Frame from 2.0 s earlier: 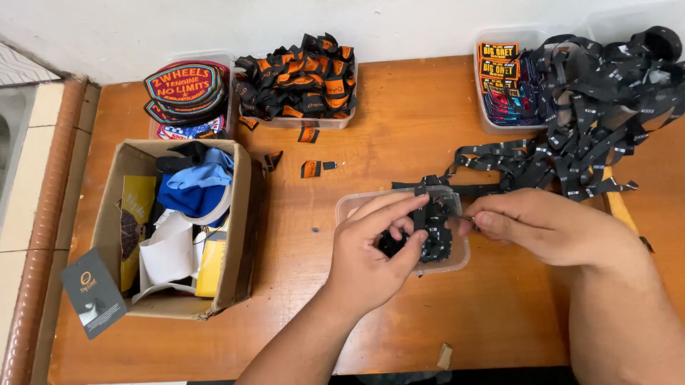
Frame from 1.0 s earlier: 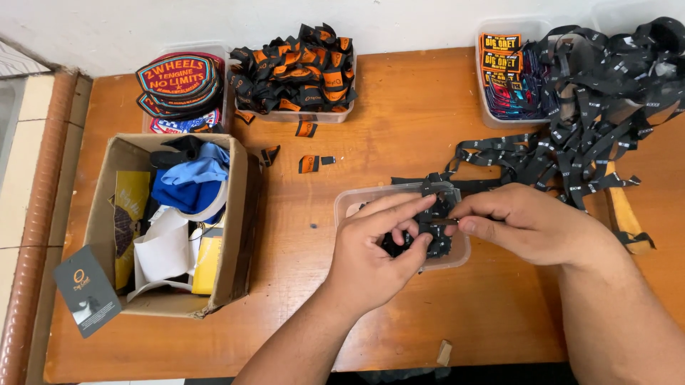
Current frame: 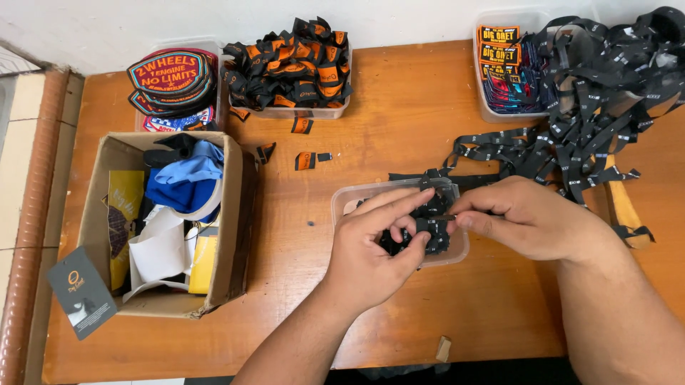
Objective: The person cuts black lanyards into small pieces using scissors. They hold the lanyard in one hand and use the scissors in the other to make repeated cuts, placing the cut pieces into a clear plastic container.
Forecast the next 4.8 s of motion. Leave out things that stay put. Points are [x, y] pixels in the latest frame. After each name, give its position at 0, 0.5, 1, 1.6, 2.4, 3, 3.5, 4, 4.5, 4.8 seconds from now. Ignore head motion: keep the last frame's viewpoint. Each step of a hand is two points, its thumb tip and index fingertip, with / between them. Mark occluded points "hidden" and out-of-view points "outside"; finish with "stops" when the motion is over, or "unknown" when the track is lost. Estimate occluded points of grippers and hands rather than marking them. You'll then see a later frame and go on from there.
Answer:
small thread scissors: [444, 217] [451, 215] [457, 207] [451, 211] [457, 203] [459, 200] [461, 209] [448, 219] stops
left hand: [424, 233]/[432, 194] [415, 217]/[422, 202] [417, 221]/[417, 186] [430, 229]/[424, 186] [433, 237]/[423, 221] [430, 231]/[436, 211] [422, 229]/[428, 199] [423, 236]/[433, 200] stops
right hand: [462, 218]/[447, 229] [469, 216]/[455, 226] [471, 205]/[457, 225] [466, 203]/[457, 235] [469, 197]/[456, 227] [473, 196]/[465, 224] [478, 208]/[466, 224] [463, 219]/[445, 228] stops

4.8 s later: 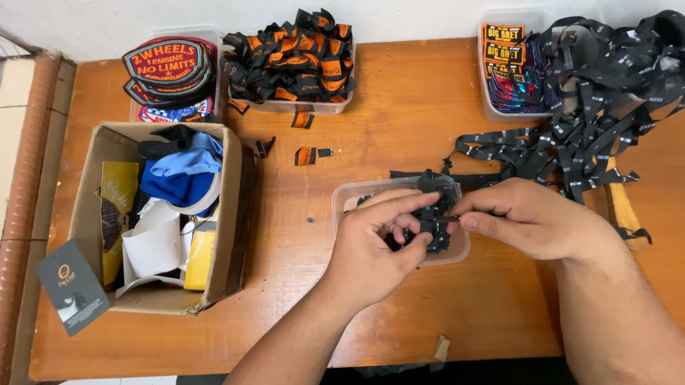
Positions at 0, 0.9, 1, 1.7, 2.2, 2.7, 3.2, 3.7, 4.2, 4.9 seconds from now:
small thread scissors: [449, 219] [464, 213] [462, 216] [451, 211] [458, 209] [447, 214] [448, 216] [448, 216] [453, 214] [462, 209]
black lanyard strip with white print: [427, 214] [425, 200] [425, 199] [422, 206] stops
left hand: [424, 237]/[437, 198] [426, 217]/[433, 207] [424, 218]/[433, 209] [419, 221]/[433, 189] [423, 223]/[431, 194] [424, 226]/[430, 194] [427, 228]/[437, 197] [427, 229]/[437, 197] [426, 218]/[433, 203] [425, 218]/[429, 202]
right hand: [465, 220]/[445, 229] [482, 214]/[468, 226] [479, 215]/[470, 229] [467, 212]/[451, 225] [474, 210]/[459, 227] [464, 216]/[447, 224] [465, 217]/[447, 225] [465, 218]/[447, 224] [470, 215]/[461, 227] [480, 210]/[468, 227]

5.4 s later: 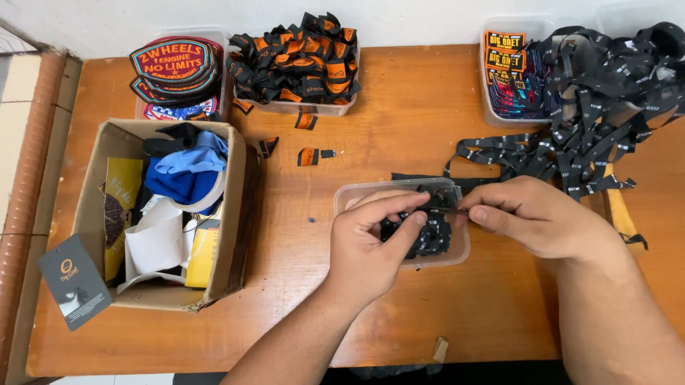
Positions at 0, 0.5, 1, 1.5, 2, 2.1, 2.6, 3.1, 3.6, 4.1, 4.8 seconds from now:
left hand: [422, 213]/[426, 198] [419, 218]/[425, 191] [429, 230]/[436, 197] [429, 232]/[440, 197] [428, 232]/[439, 197] [428, 231]/[438, 197] [430, 232]/[441, 198] [426, 230]/[435, 192] [427, 230]/[438, 193] [427, 231]/[439, 195] [422, 214]/[427, 201]

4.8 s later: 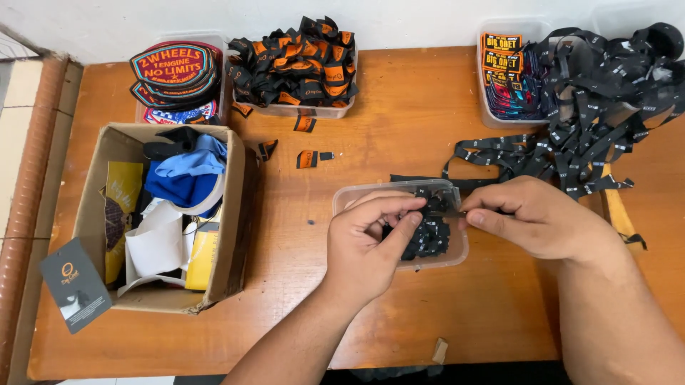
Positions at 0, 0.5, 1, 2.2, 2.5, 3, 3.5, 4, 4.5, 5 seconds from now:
left hand: [419, 215]/[423, 202] [426, 229]/[427, 197] [432, 237]/[432, 200] [431, 236]/[431, 196] [423, 216]/[427, 207] [422, 223]/[425, 207] [417, 216]/[420, 199] [422, 217]/[429, 204] [426, 227]/[430, 196] [430, 234]/[436, 198]

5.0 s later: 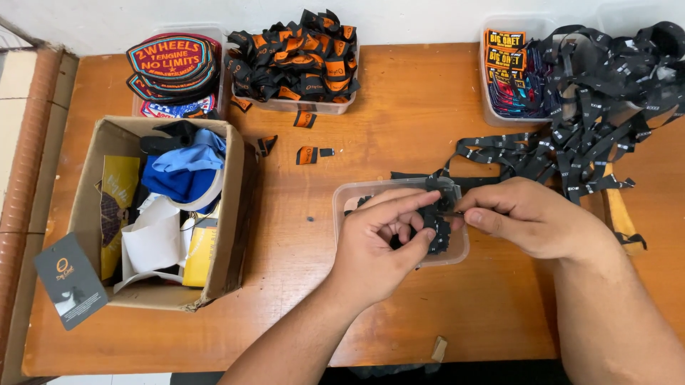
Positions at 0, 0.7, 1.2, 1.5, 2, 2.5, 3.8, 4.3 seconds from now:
left hand: [431, 232]/[438, 196] [430, 232]/[439, 197] [428, 217]/[432, 208] [423, 217]/[429, 198] [426, 228]/[432, 193] stops
right hand: [469, 216]/[453, 227] [469, 217]/[451, 225] [479, 212]/[466, 223] [476, 216]/[461, 224] [473, 211]/[455, 224] stops

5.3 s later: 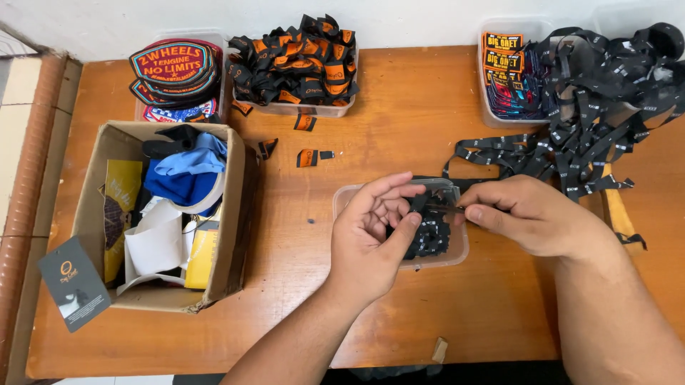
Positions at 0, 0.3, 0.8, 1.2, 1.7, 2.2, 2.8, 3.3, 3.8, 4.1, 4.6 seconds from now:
small thread scissors: [456, 209] [465, 198] [508, 148] [478, 174] [560, 143] [605, 134] [508, 169] [539, 145] [537, 198] [515, 195] [513, 196]
black lanyard strip with white print: [433, 203] [495, 222] [495, 222] [495, 222] [495, 222] [495, 222] [495, 222] [495, 222] [495, 222] hidden hidden
black zipper with metal slider: [447, 181] [447, 181] [447, 181] [457, 179] [518, 119] [561, 116] [447, 195] [414, 184] [437, 183] [450, 191] [452, 198]
left hand: [416, 214]/[410, 176] [407, 211]/[409, 184] [417, 253]/[426, 204] [405, 243]/[421, 208] [427, 225]/[438, 207] [491, 209]/[493, 153] [449, 202]/[467, 198] [413, 190]/[437, 192] [434, 199]/[440, 168] [444, 210]/[456, 184] [462, 218]/[471, 187]
right hand: [470, 211]/[454, 224] [480, 199]/[465, 214] [478, 171]/[510, 168] [482, 196]/[491, 191] [505, 147]/[541, 166] [540, 148]/[568, 160] [478, 199]/[515, 188] [507, 163]/[537, 157] [466, 208]/[524, 201] [463, 195]/[510, 208] [472, 195]/[508, 211]

